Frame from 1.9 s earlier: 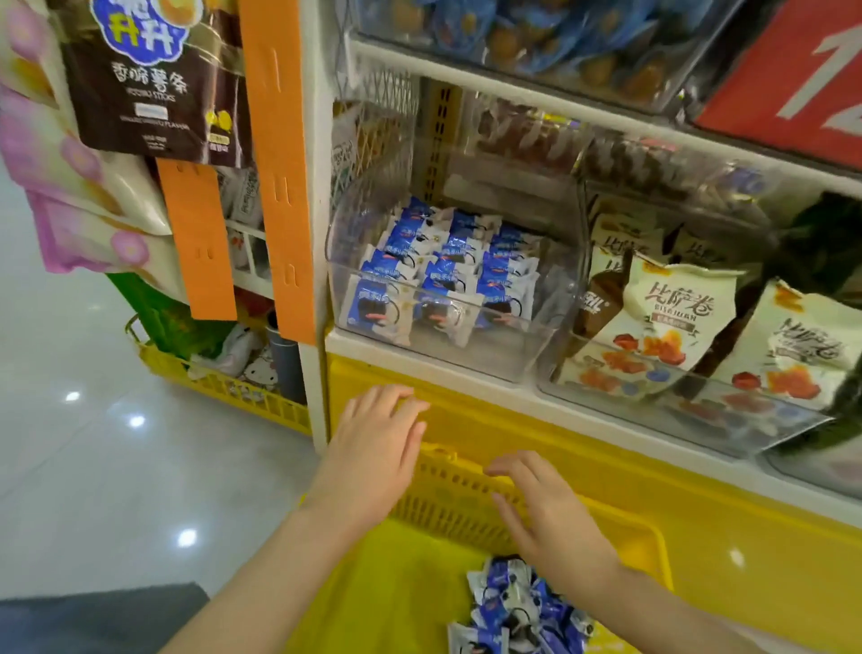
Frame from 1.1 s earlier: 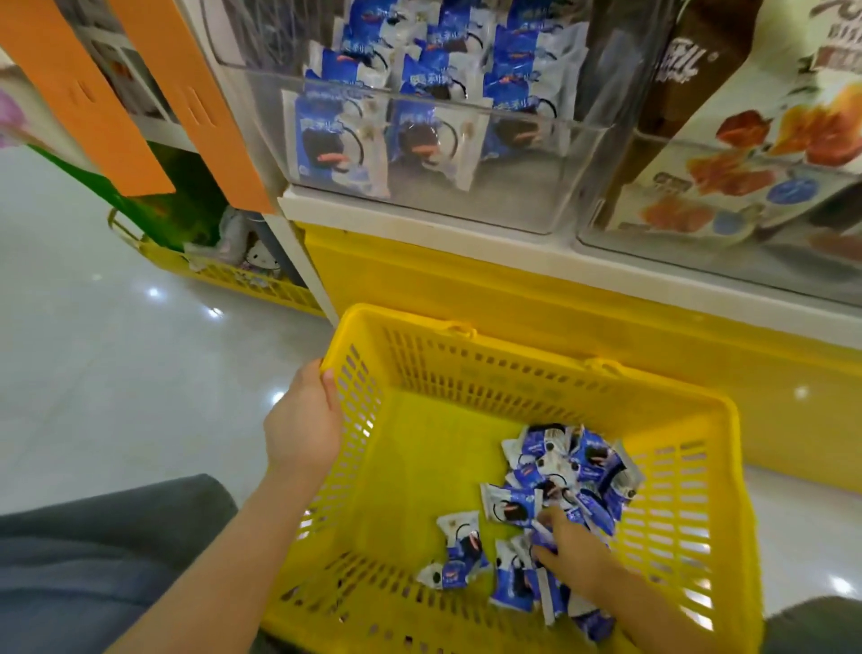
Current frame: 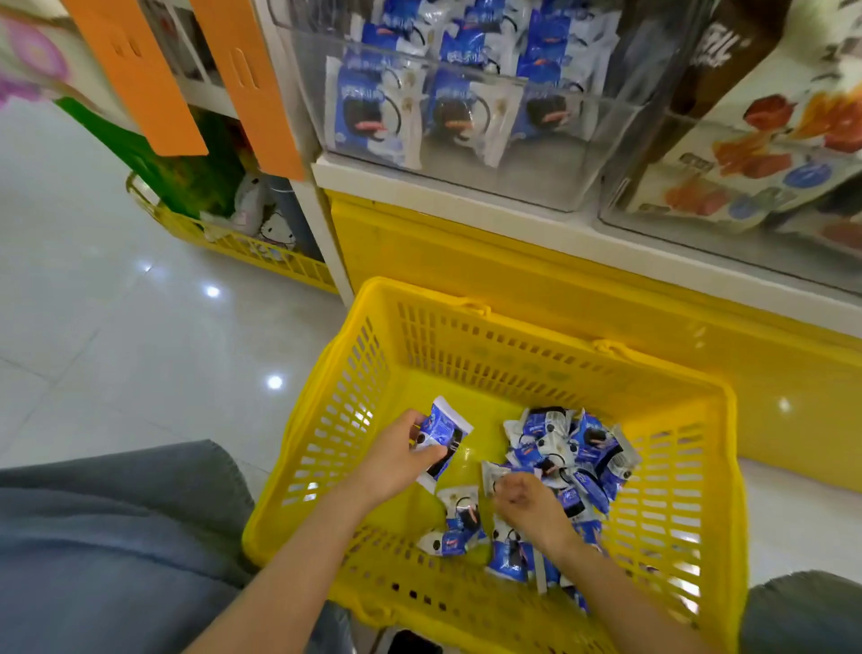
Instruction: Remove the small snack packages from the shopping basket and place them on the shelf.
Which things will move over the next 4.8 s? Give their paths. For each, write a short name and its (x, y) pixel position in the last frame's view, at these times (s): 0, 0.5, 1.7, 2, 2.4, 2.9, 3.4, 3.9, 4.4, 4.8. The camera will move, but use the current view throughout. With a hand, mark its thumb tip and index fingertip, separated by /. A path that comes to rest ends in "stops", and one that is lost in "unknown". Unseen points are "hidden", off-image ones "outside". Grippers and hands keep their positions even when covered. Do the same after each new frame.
blue and white Oreo packet: (439, 440) (424, 449) (451, 391) (444, 265) (402, 114) (391, 62) (422, 16) (387, 72) (430, 85) outside
blue and white Oreo packet: (462, 511) (457, 504) (494, 420) (529, 327) outside (559, 99) (560, 122) stops
left hand: (443, 444)/(437, 426) (433, 444)/(422, 433) (486, 443)/(487, 382) (471, 278)/(479, 259) (390, 67)/(401, 74) (373, 20)/(380, 5) (400, 42)/(397, 4) (373, 30)/(377, 43) (420, 51)/outside outside
right hand: (503, 520)/(500, 498) (463, 525)/(461, 530) (478, 415)/(477, 332) (525, 312)/(523, 276) outside (556, 95)/(558, 64) outside (377, 82)/(383, 58) (409, 31)/outside outside

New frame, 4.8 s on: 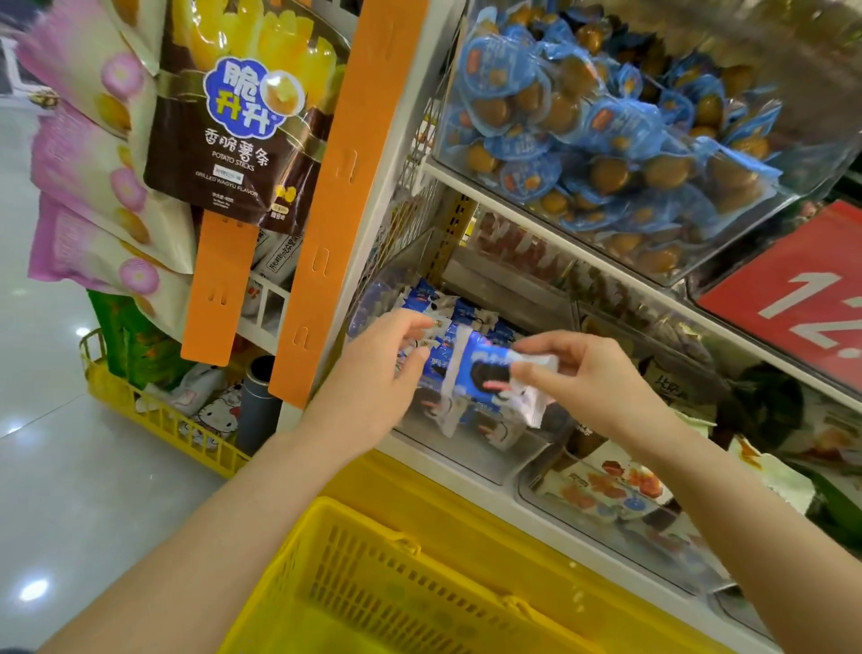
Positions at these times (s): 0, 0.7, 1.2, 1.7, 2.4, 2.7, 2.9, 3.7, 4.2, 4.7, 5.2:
blue and white Oreo packet: (498, 378) (444, 419) stops
blue and white Oreo packet: hidden hidden hidden hidden outside outside outside outside outside outside (416, 648)
left hand: (429, 341)/(441, 310) (423, 366)/(427, 358) (417, 428)/(427, 392) (264, 579)/(258, 559) (260, 577)/(244, 588) (328, 633)/(322, 564) outside outside outside outside (430, 648)/(431, 634)
right hand: (507, 362)/(504, 349) (441, 372)/(434, 394) (494, 483)/(488, 445) outside outside outside outside outside outside outside outside

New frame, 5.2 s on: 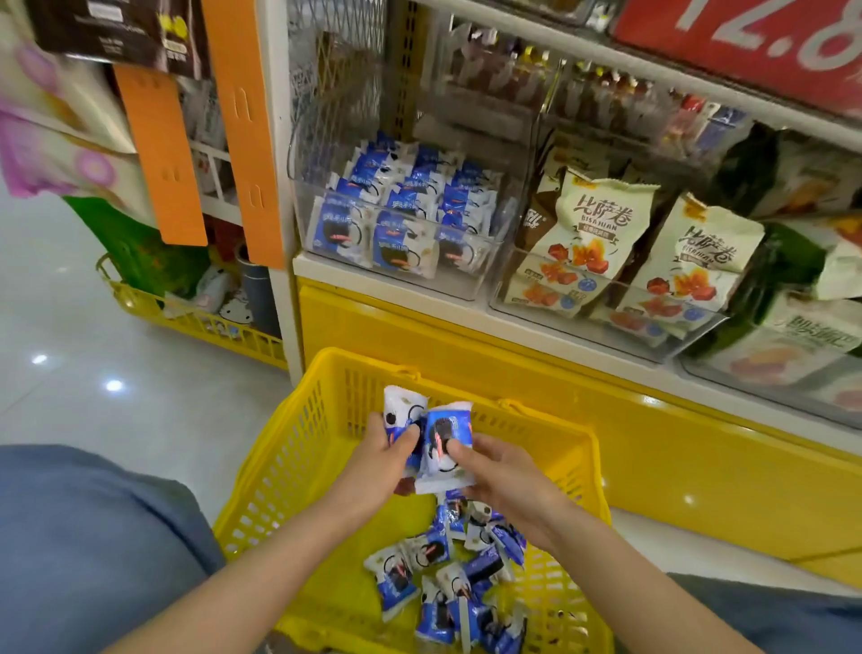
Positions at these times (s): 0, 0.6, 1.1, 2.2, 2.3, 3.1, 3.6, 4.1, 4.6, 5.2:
blue and white Oreo packet: (403, 421) (402, 290) (364, 249) (409, 245) (404, 233) (399, 116) (396, 124) stops
blue and white Oreo packet: (444, 446) (474, 175) (454, 248) hidden hidden (457, 260) stops
left hand: (414, 419)/(415, 411) (402, 275)/(407, 272) (361, 228)/(358, 227) (409, 242)/(402, 190) (397, 207)/(385, 164) (354, 193)/(362, 209) (355, 192)/(362, 210) (353, 201)/(364, 195) (336, 333)/(328, 312) (301, 390)/(292, 407)
right hand: (443, 444)/(436, 442) (481, 161)/(483, 151) (457, 243)/(458, 243) (399, 235)/(400, 210) (394, 237)/(392, 214) (398, 111)/(404, 92) (397, 108)/(400, 89) (380, 214)/(373, 187) (454, 406)/(447, 393) (484, 526)/(493, 508)

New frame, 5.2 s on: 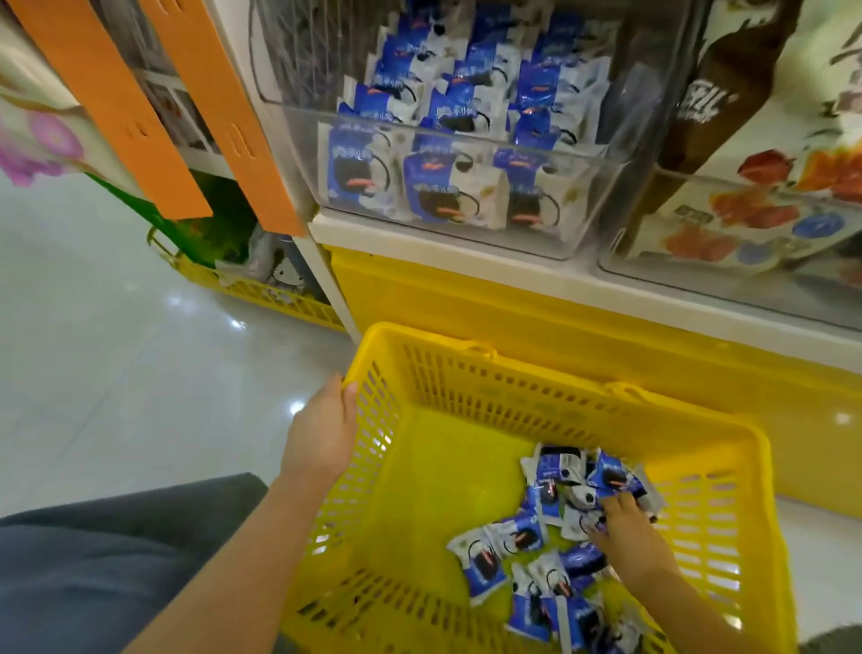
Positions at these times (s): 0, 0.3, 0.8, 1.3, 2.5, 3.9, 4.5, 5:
blue and white Oreo packet: (586, 519) (584, 522) (516, 511) (504, 515) (478, 504) (287, 120) (260, 97) (300, 121)
blue and white Oreo packet: hidden hidden (592, 600) (592, 600) (544, 466) outside outside outside
left hand: (351, 380)/(344, 398) (350, 379)/(342, 397) (462, 458)/(469, 446) (518, 526)/(501, 523) (478, 479)/(474, 487) (283, 54)/(297, 61) (253, 35)/(263, 53) (303, 48)/(299, 89)
right hand: (586, 518)/(596, 493) (593, 513)/(592, 512) (535, 489)/(546, 497) (538, 486)/(535, 507) (555, 473)/(560, 464) outside outside outside/(316, 8)

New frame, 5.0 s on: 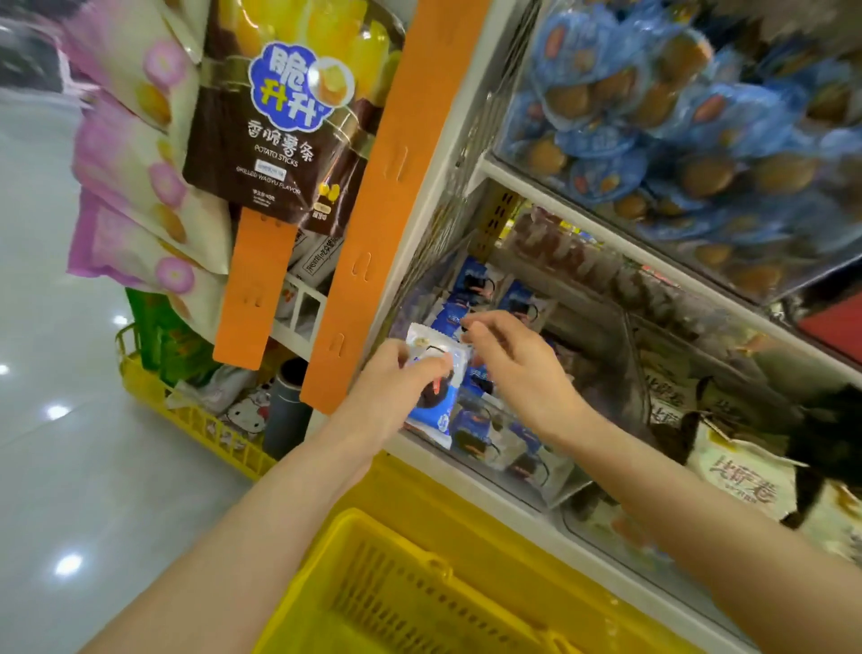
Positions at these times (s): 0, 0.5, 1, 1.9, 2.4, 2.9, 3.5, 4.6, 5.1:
blue and white Oreo packet: (434, 384) (491, 425) (525, 434) (557, 333) (556, 332) (565, 338) stops
left hand: (450, 347)/(433, 361) (500, 416)/(492, 400) (517, 392)/(519, 340) (469, 380)/(465, 392) (471, 381)/(470, 397) (464, 395)/(470, 370) (329, 595)/(315, 555) (370, 642)/(365, 605) outside
right hand: (469, 321)/(456, 323) (522, 428)/(516, 430) (507, 429)/(503, 398) (557, 336)/(561, 306) (556, 331)/(568, 310) (520, 434)/(512, 393) outside outside outside

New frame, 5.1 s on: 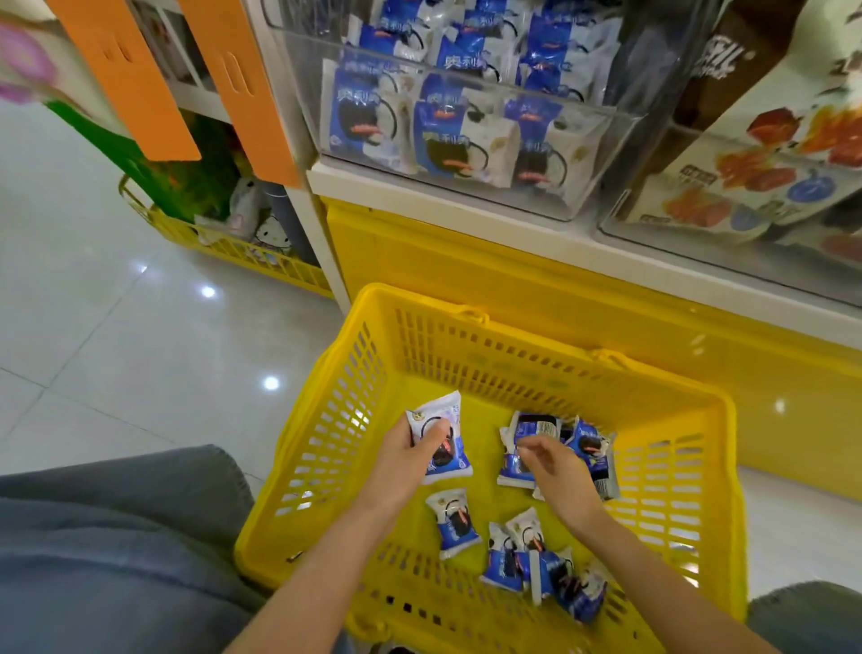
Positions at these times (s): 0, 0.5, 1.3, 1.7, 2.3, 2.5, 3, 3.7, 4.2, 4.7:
blue and white Oreo packet: (439, 437) (446, 454) (427, 475) (422, 403) (247, 97) (194, 47) outside outside outside outside
blue and white Oreo packet: (527, 537) (527, 533) (504, 446) (499, 396) outside outside outside outside stops
left hand: (445, 418)/(448, 408) (451, 440)/(453, 430) (445, 437)/(437, 425) (471, 384)/(459, 344) (358, 106)/(325, 65) (312, 63)/(292, 37) (279, 23)/(249, 1) (284, 14)/outside (369, 27)/outside (366, 12)/(385, 22)
right hand: (520, 450)/(513, 443) (521, 538)/(530, 534) (500, 429)/(524, 442) (501, 400)/(502, 376) outside outside outside outside (386, 78)/(391, 36) outside

